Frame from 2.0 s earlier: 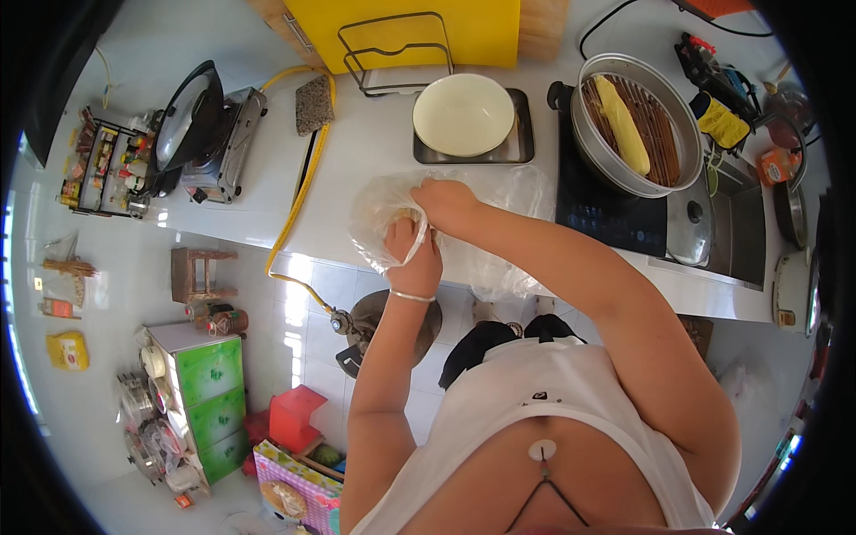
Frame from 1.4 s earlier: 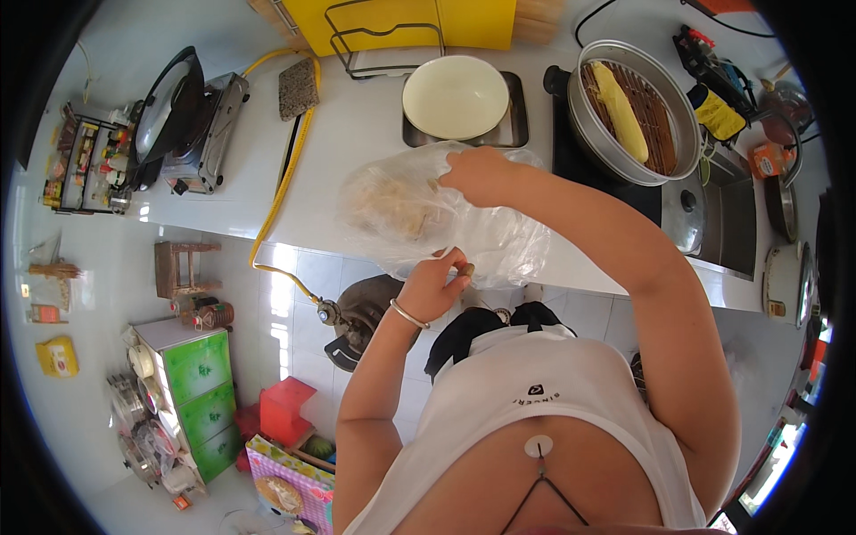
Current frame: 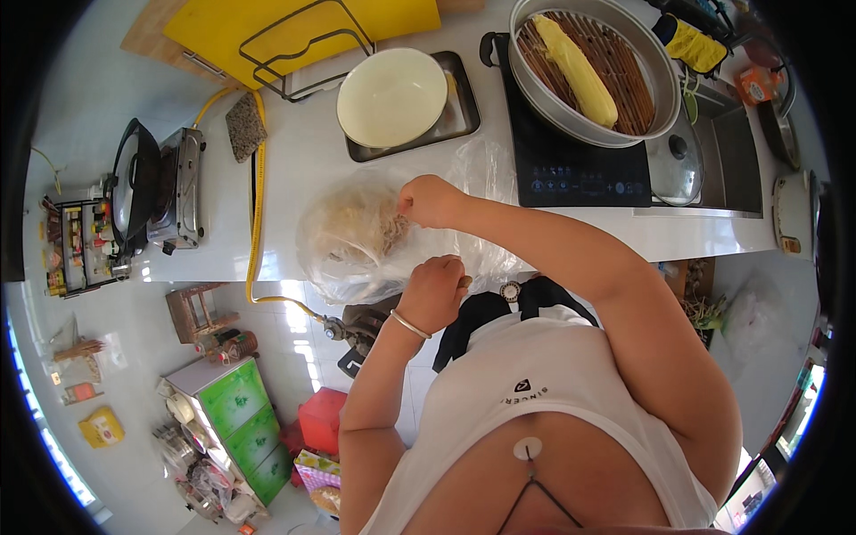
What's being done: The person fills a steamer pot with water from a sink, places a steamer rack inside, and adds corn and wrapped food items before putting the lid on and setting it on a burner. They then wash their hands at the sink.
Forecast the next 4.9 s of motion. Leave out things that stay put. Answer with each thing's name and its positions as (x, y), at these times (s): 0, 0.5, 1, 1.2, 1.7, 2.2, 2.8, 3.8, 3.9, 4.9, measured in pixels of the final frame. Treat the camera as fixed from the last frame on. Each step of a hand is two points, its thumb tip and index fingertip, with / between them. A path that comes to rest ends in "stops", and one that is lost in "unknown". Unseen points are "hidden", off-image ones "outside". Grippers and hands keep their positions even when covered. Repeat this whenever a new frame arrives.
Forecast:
left hand: (461, 287)/(457, 277) (405, 253)/(406, 238) (385, 274)/(385, 252) (391, 282)/(390, 265) (439, 303)/(436, 294) (437, 287)/(432, 277) (565, 234)/(564, 224) (554, 234)/(555, 225) (558, 237)/(562, 227) (571, 239)/(576, 231)
right hand: (409, 211)/(417, 213) (422, 208)/(420, 206) (395, 206)/(388, 201) (399, 205)/(392, 199) (416, 218)/(412, 216) (432, 213)/(426, 199) (585, 237)/(584, 226) (609, 237)/(610, 228) (607, 235)/(605, 227) (595, 222)/(598, 215)

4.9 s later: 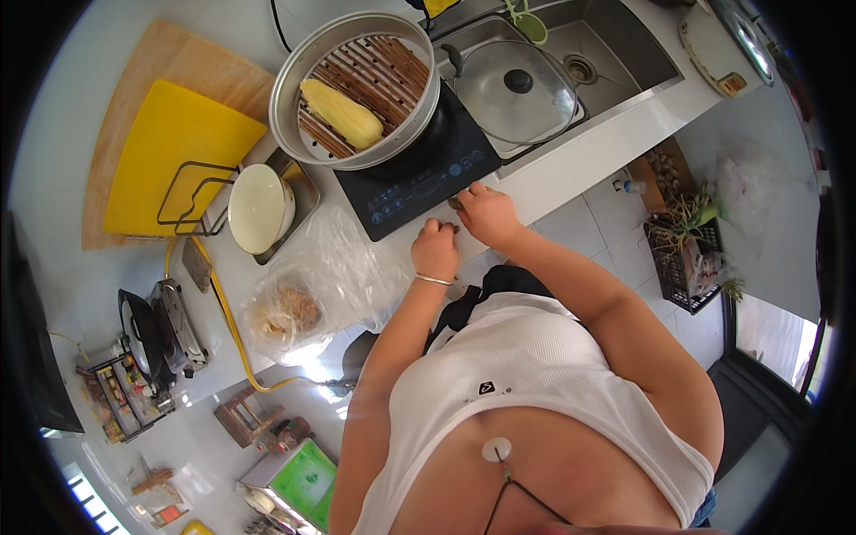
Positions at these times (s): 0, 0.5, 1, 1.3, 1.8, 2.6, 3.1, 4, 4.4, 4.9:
peanut in shell: hidden (444, 221) (435, 241) (430, 245) (425, 256) (416, 267) (414, 269) (411, 282) (409, 276) (398, 264)
left hand: (453, 236)/(453, 227) (443, 235)/(437, 222) (435, 249)/(433, 231) (433, 256)/(430, 239) (428, 261)/(427, 244) (417, 273)/(418, 256) (412, 273)/(414, 258) (409, 287)/(409, 273) (408, 282)/(408, 270) (397, 271)/(388, 259)
right hand: (464, 209)/(464, 202) (454, 229)/(456, 219) (441, 234)/(434, 234) (435, 244)/(426, 244) (432, 253)/(423, 258) (423, 265)/(412, 270) (422, 266)/(412, 270) (418, 286)/(411, 288) (418, 278)/(409, 282) (407, 262)/(400, 266)

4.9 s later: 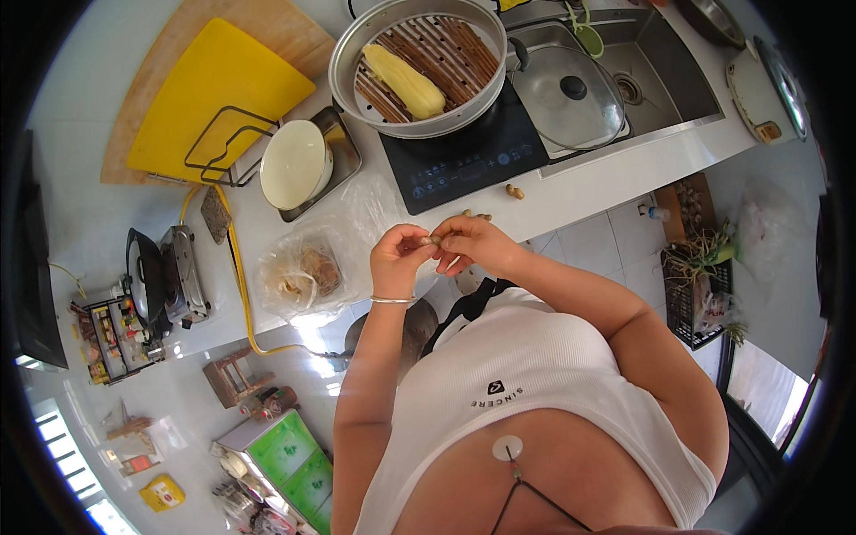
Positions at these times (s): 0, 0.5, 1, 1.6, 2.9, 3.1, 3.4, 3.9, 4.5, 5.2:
peanut in shell: (515, 191) (515, 191) (515, 191) (515, 191) (515, 191) (515, 191) (515, 191) (485, 210) (484, 198) hidden
peanut in shell: (464, 213) (464, 213) (464, 213) (464, 213) (464, 213) (464, 213) (464, 217) (463, 218) (447, 70) hidden
peanut in shell: (435, 241) (438, 246) (447, 243) (474, 207) hidden hidden hidden hidden hidden hidden
left hand: (432, 247)/(425, 234) (436, 248)/(431, 242) (438, 245)/(435, 242) (385, 521)/(446, 510) (444, 247)/(440, 238) (450, 237)/(447, 230) (454, 231)/(453, 222) (458, 230)/(457, 219) (437, 79)/(433, 67) (402, 120)/(391, 91)
right hand: (445, 239)/(437, 243) (435, 238)/(441, 245) (448, 220)/(458, 239) (481, 191)/(477, 207) (490, 222)/(478, 226) (528, 207)/(517, 208) (532, 195)/(531, 193) (487, 222)/(493, 213) (486, 205)/(492, 199) (480, 37)/(480, 38)

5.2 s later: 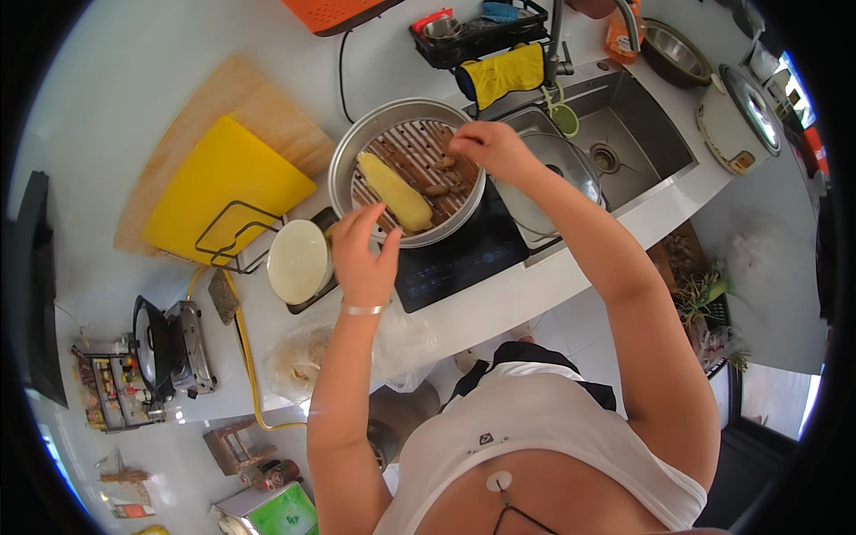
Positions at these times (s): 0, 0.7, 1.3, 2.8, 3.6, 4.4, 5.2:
glass pot lid with black knob: (552, 181) (548, 181) (510, 130) (399, 163) stops
left hand: (395, 236)/(384, 212) (365, 376)/(361, 372) (355, 396)/(353, 393) (378, 418)/(374, 416) (447, 461)/(434, 456) (443, 481)/(429, 479) (561, 527)/(562, 526)
right hand: (460, 148)/(460, 147) (544, 179)/(559, 170) (512, 114)/(536, 98) (384, 151)/(409, 124) (396, 366)/(394, 389) (406, 468)/(427, 485) (456, 460)/(461, 460)

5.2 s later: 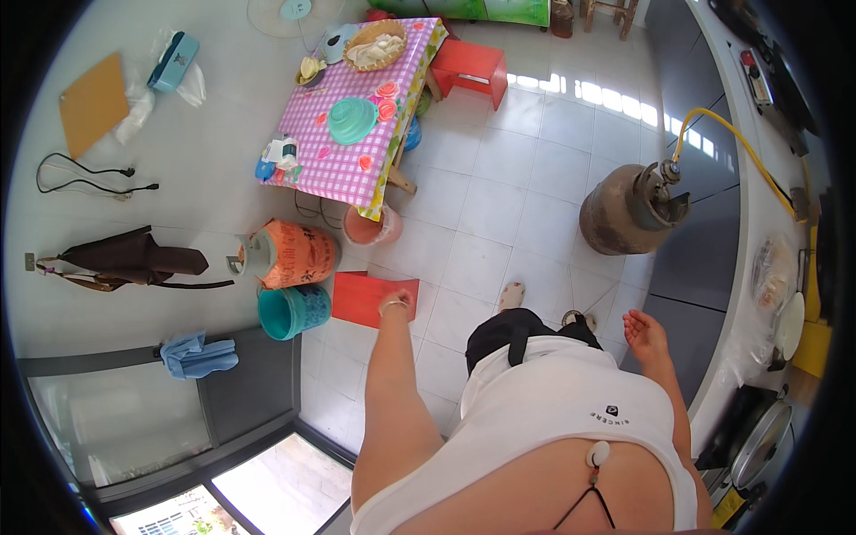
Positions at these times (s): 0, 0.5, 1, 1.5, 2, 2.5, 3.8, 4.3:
left hand: (398, 287)/(398, 288) (349, 233)/(352, 237) (478, 257)/(476, 259) (750, 290)/(757, 289) (784, 252)/(789, 250) (787, 258)/(790, 258) (785, 269)/(792, 266) (794, 240)/(797, 238)
right hand: (638, 311)/(630, 311) (654, 319)/(646, 317) (722, 322)/(719, 316) (796, 305)/(796, 291) (774, 323)/(775, 316) (768, 306)/(773, 300) (776, 298)/(776, 300) (791, 345)/(794, 344)

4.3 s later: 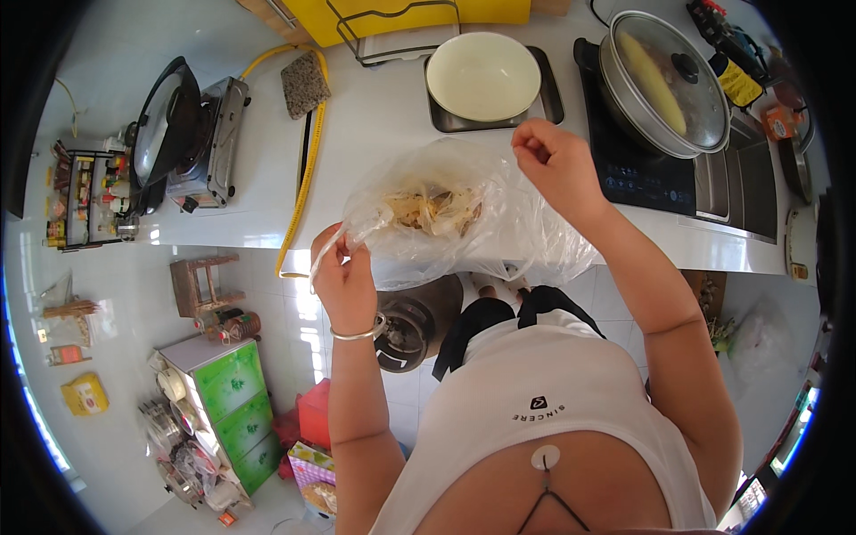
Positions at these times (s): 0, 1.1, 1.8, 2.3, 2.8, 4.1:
clear plastic bag of food: (431, 211) (430, 214) (453, 216) (454, 212) (427, 214) (377, 234)
left hand: (356, 244)/(348, 225) (364, 310)/(361, 290) (403, 220)/(405, 219) (394, 227)/(420, 217) (297, 306)/(337, 272) (278, 253)/(279, 253)
right hand: (523, 155)/(520, 144) (534, 175)/(529, 175) (536, 206)/(528, 204) (542, 222)/(534, 216) (540, 220)/(529, 198) (454, 215)/(448, 214)

